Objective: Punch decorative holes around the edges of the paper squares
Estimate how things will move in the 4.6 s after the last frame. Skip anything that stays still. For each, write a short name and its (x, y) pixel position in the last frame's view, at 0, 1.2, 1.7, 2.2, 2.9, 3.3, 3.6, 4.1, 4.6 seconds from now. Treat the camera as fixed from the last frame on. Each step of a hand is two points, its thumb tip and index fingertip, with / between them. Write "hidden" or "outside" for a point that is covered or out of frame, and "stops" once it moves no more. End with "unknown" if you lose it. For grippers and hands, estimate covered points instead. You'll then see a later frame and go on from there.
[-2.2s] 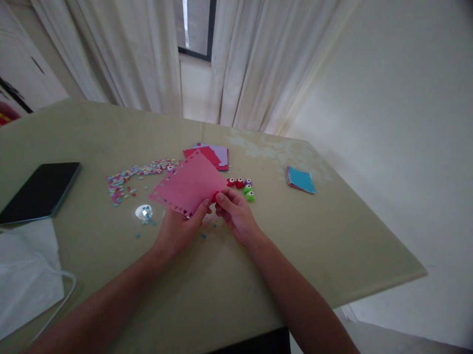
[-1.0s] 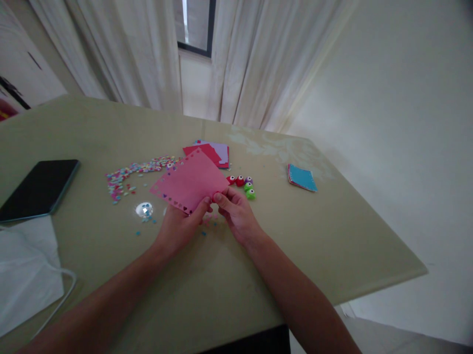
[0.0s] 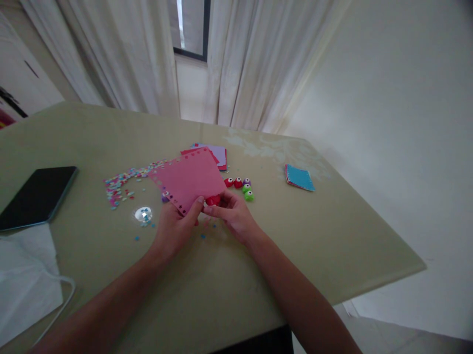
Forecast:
pink paper square: (190, 181) (190, 181) (189, 179) (185, 181) (195, 181) (196, 181) (195, 182) (188, 176) (171, 164)
red craft punch: (213, 201) (215, 201) (212, 200) (212, 197) (214, 201) (213, 204) (214, 204) (209, 210) (226, 197)
left hand: (203, 199)/(198, 216) (203, 199)/(200, 209) (199, 195)/(193, 215) (202, 197)/(200, 211) (208, 203)/(202, 211) (205, 204)/(197, 210) (205, 205)/(198, 209) (201, 199)/(193, 208) (187, 182)/(186, 201)
right hand: (204, 211)/(209, 201) (204, 210)/(206, 201) (205, 210)/(209, 200) (212, 197)/(214, 194) (208, 205)/(208, 204) (204, 208)/(203, 208) (205, 208)/(204, 209) (198, 220)/(200, 213) (223, 199)/(222, 196)

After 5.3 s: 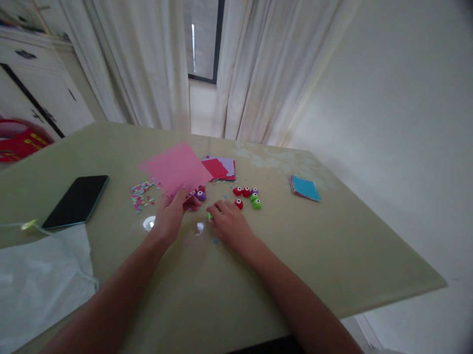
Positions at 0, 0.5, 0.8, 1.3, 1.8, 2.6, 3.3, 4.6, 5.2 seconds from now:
pink paper square: (177, 168) (188, 177) (192, 187) (196, 190) (198, 191) (206, 187) (209, 190) (154, 168) (186, 174)
green craft punch: (211, 215) (224, 203) (228, 203) (227, 205) (229, 204) (230, 201) (228, 206) hidden (230, 203)
purple craft punch: hidden hidden hidden hidden hidden hidden hidden (192, 204) (207, 220)
left hand: (193, 184)/(195, 194) (206, 192)/(203, 194) (214, 199)/(210, 203) (214, 202)/(211, 200) (217, 203)/(213, 202) (217, 202)/(215, 209) (220, 203)/(218, 210) (178, 181)/(179, 186) (197, 190)/(197, 197)
right hand: (209, 221)/(205, 212) (214, 210)/(219, 201) (213, 214)/(217, 208) (211, 217)/(218, 212) (214, 214)/(218, 208) (223, 204)/(223, 206) (226, 201)/(224, 208) (206, 210)/(202, 198) (202, 224)/(203, 212)

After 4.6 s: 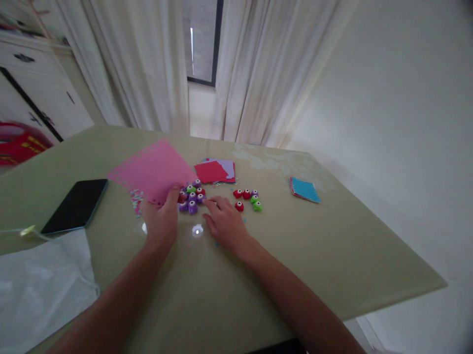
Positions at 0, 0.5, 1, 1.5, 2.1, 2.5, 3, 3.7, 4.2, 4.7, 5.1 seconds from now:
pink paper square: (154, 172) (187, 178) (186, 182) (190, 183) (199, 186) (201, 187) (206, 189) (208, 192) (197, 187) (182, 179) (187, 170)
purple craft punch: (192, 207) (207, 223) (222, 206) (222, 204) (226, 201) (226, 201) (227, 205) (229, 205) (226, 206) (225, 212) hidden
left hand: (179, 185)/(179, 190) (198, 194)/(198, 201) (207, 196)/(204, 196) (208, 198)/(206, 198) (214, 201)/(212, 203) (215, 203)/(214, 207) (215, 204)/(215, 205) (216, 207)/(218, 206) (212, 201)/(210, 204) (194, 191)/(193, 196) (193, 189)/(191, 189)
right hand: (207, 214)/(203, 202) (203, 228)/(204, 216) (219, 203)/(218, 201) (218, 208)/(223, 195) (225, 203)/(227, 197) (225, 202)/(225, 200) (224, 203)/(224, 202) (226, 201)/(227, 207) (217, 208)/(224, 206) (218, 214)/(216, 205) (199, 215)/(199, 201)

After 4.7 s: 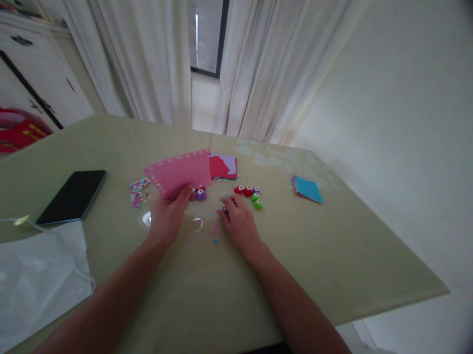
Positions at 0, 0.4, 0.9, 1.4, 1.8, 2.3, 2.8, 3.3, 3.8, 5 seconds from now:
pink paper square: (181, 173) (187, 164) (200, 171) (209, 174) (208, 177) (207, 177) (213, 180) (215, 181) (209, 181) (169, 160)
purple craft punch: (201, 194) (200, 201) (218, 208) (225, 204) (224, 202) (223, 203) (219, 206) (220, 206) (221, 206) hidden
left hand: (193, 186)/(192, 191) (193, 184)/(191, 184) (198, 185)/(195, 189) (209, 192)/(204, 195) (208, 191)/(204, 192) (211, 191)/(206, 191) (218, 198)/(209, 201) (221, 200)/(211, 202) (215, 196)/(208, 199) (177, 179)/(171, 182)
right hand: (218, 211)/(216, 201) (199, 211)/(199, 196) (210, 210)/(211, 203) (223, 200)/(223, 198) (225, 199)/(223, 196) (220, 203)/(221, 197) (219, 207)/(218, 206) (219, 205)/(218, 208) (218, 206)/(219, 202) (180, 215)/(181, 205)

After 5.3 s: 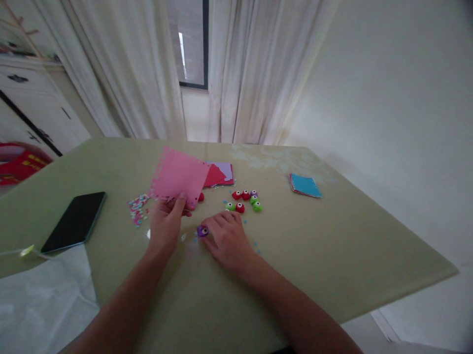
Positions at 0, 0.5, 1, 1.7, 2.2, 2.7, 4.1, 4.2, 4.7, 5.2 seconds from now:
pink paper square: (180, 178) (196, 184) (196, 184) (205, 186) (210, 190) (210, 190) (213, 191) (209, 190) (178, 181) (150, 180)
purple craft punch: (202, 231) (222, 205) (228, 207) (226, 209) (226, 209) (226, 208) (224, 211) (225, 210) (239, 214) (238, 215)
left hand: (189, 194)/(187, 199) (203, 203)/(202, 213) (203, 203)/(201, 211) (211, 207)/(210, 218) (211, 209)/(212, 218) (217, 212)/(218, 218) (218, 213)/(218, 213) (215, 210)/(215, 215) (190, 196)/(192, 205) (171, 194)/(176, 195)
right hand: (200, 235)/(200, 228) (219, 208)/(219, 198) (224, 206)/(223, 203) (223, 210)/(227, 206) (228, 203)/(227, 208) (228, 202)/(227, 211) (218, 211)/(221, 215) (220, 212)/(225, 210) (228, 214)/(233, 215) (190, 210)/(190, 203)

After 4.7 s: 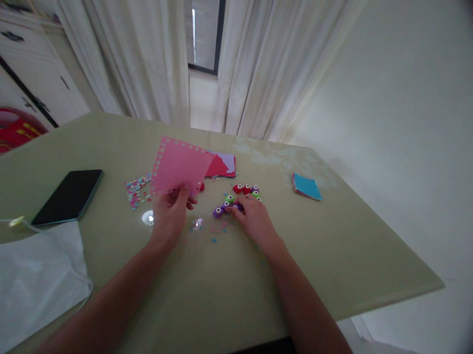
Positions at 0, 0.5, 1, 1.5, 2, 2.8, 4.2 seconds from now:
pink paper square: (180, 167) (151, 162) (164, 168) (177, 169) (200, 178) (207, 176) (216, 184)
purple craft punch: hidden (190, 192) (206, 214) (217, 210) (223, 201) (227, 201) (226, 203)
left hand: (191, 184)/(193, 194) (172, 180)/(177, 181) (182, 181)/(187, 191) (192, 185)/(194, 193) (208, 197)/(207, 204) (213, 200)/(212, 207) (217, 203)/(215, 208)
right hand: (228, 207)/(232, 208) (190, 198)/(190, 191) (199, 218)/(201, 207) (206, 214)/(215, 202) (216, 205)/(217, 202) (223, 200)/(222, 203) (223, 202)/(223, 207)

